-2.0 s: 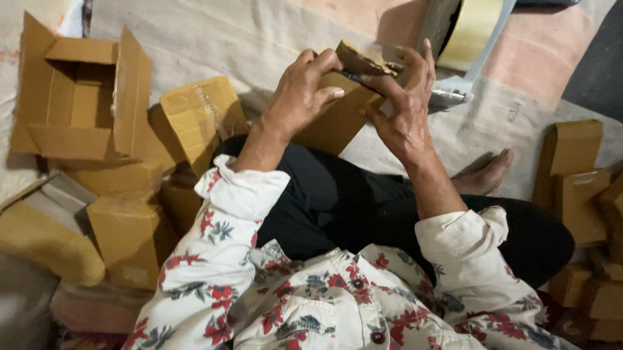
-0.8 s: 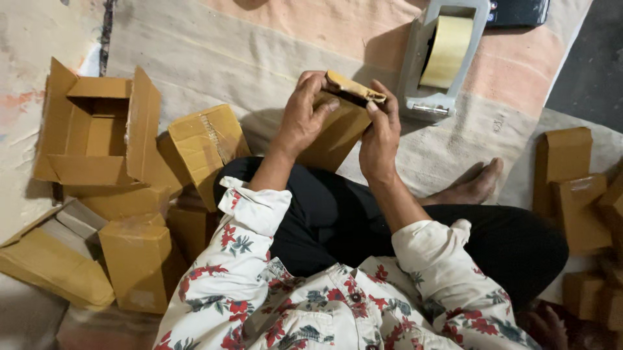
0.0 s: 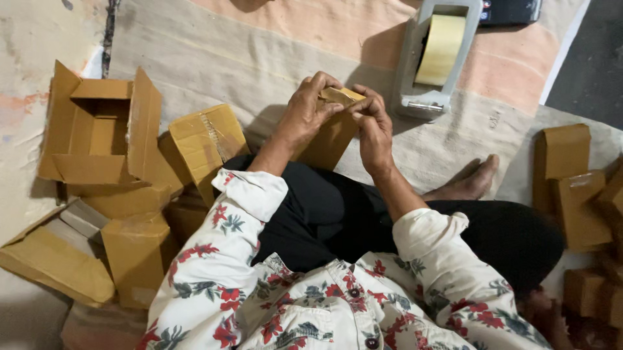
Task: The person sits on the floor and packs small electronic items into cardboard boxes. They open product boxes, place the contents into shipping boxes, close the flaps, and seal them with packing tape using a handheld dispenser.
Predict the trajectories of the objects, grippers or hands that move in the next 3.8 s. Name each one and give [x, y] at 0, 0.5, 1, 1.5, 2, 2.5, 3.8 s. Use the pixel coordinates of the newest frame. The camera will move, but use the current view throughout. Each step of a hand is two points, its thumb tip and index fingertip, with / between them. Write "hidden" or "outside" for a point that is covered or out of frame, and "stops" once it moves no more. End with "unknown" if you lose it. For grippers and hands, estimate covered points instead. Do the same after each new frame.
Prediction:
small flat brown cardboard box: [331, 129] [339, 130] [342, 119] [345, 118] [346, 115] [346, 117] [348, 101]
strip of clear packing tape: hidden hidden [432, 93] [428, 119] [427, 120] [424, 122] [360, 121]
left hand: [344, 106]/[337, 86] [356, 104]/[352, 82] [391, 102]/[409, 91] [391, 101]/[406, 87] [387, 95]/[401, 82] [384, 98]/[398, 82] [351, 117]/[321, 80]
right hand: [361, 121]/[353, 113] [448, 107]/[452, 101] [442, 76]/[457, 81] [430, 125]/[425, 141] [427, 133]/[417, 147] [424, 135]/[414, 149] [369, 109]/[364, 121]

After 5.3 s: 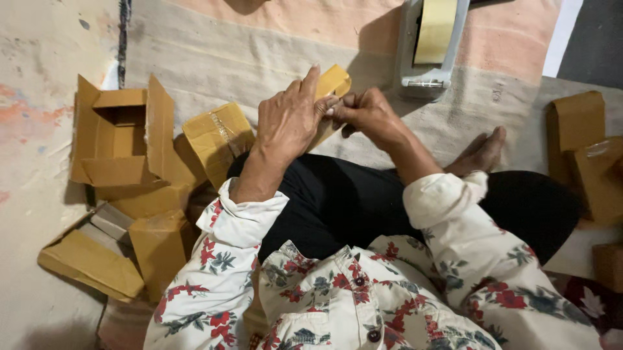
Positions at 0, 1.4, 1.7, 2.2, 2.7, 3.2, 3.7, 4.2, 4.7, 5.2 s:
small flat brown cardboard box: [326, 97] [324, 64] [317, 62] [316, 72] [314, 73] [315, 71] [321, 75] [316, 59] [307, 54] [320, 54]
left hand: [332, 101]/[312, 69] [308, 35]/[272, 55] [290, 40]/[261, 34] [297, 43]/[282, 50] [328, 74]/[296, 34] [333, 101]/[305, 34] [305, 98]/[310, 57] [307, 56]/[306, 47] [303, 55]/[263, 51] [326, 72]/[262, 72]
right hand: [330, 109]/[330, 116] [335, 79]/[363, 66] [321, 69]/[356, 38] [310, 46]/[326, 28] [319, 92]/[313, 40] [317, 92]/[317, 36] [324, 93]/[325, 52] [320, 56]/[334, 44] [317, 62]/[345, 25] [347, 79]/[374, 62]

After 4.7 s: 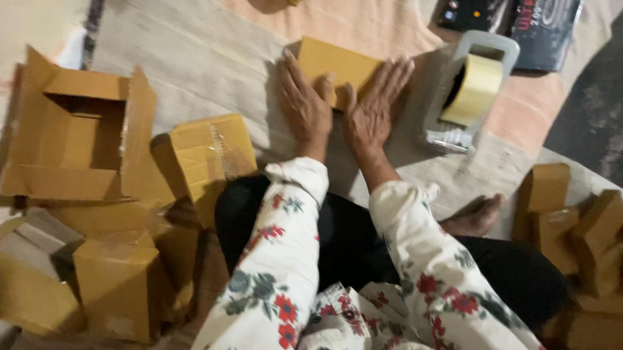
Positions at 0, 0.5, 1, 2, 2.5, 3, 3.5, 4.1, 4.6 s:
small flat brown cardboard box: [339, 74] [348, 76] [364, 60] [356, 89] [366, 89] [360, 77] [353, 79] [349, 83] [355, 84]
left hand: [332, 73]/[290, 53] [354, 100]/[286, 79] [346, 76]/[318, 65] [358, 73]/[335, 24] [344, 74]/[336, 55] [347, 59]/[343, 35] [345, 60]/[330, 51] [354, 61]/[321, 51] [352, 68]/[323, 49]
right hand: [347, 86]/[388, 59] [363, 107]/[392, 98] [385, 78]/[423, 70] [357, 139]/[388, 123] [349, 77]/[357, 52] [348, 82]/[385, 53] [351, 74]/[378, 63] [360, 75]/[387, 68] [363, 80]/[390, 73]

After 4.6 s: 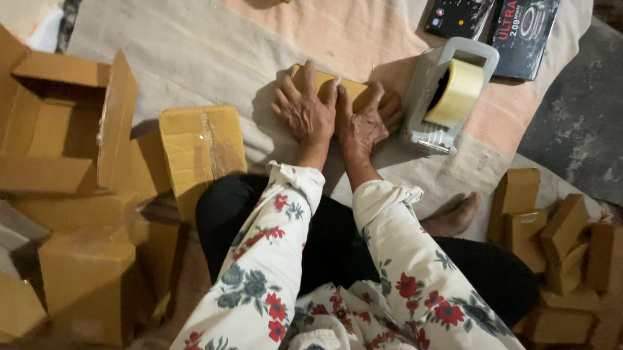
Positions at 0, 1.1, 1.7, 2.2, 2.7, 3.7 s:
small flat brown cardboard box: [339, 98] [328, 103] [324, 105] [323, 106] [331, 113] [517, 131]
left hand: [336, 84]/[308, 64] [326, 93]/[312, 83] [334, 95]/[307, 78] [326, 91]/[304, 79] [318, 83]/[310, 78] [329, 209]/[310, 175]
right hand: [346, 95]/[371, 89] [337, 100]/[346, 97] [341, 104]/[348, 100] [338, 98]/[356, 98] [323, 135]/[349, 91] [525, 190]/[523, 176]

